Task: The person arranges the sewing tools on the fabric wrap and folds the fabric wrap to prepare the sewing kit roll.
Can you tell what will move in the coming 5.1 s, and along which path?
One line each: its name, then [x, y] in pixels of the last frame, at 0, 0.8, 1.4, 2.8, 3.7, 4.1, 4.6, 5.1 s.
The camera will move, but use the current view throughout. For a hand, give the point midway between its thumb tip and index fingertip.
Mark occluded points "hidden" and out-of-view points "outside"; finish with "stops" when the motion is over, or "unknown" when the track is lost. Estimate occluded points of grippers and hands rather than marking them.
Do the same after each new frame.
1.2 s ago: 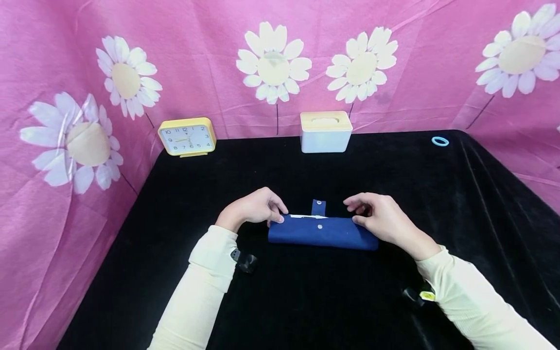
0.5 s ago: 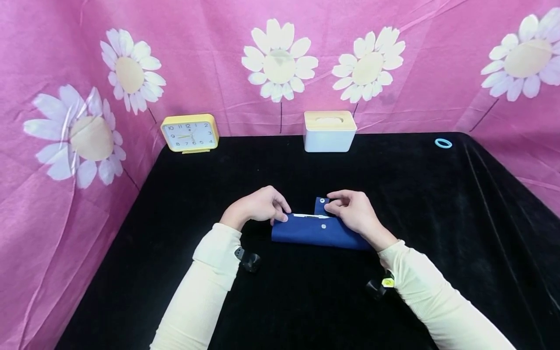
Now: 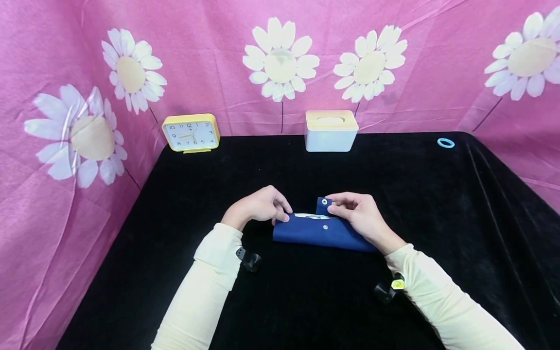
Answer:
right hand: [333, 204] [335, 227] [337, 232] [323, 228] [328, 214] [335, 209] [345, 205] [350, 203]

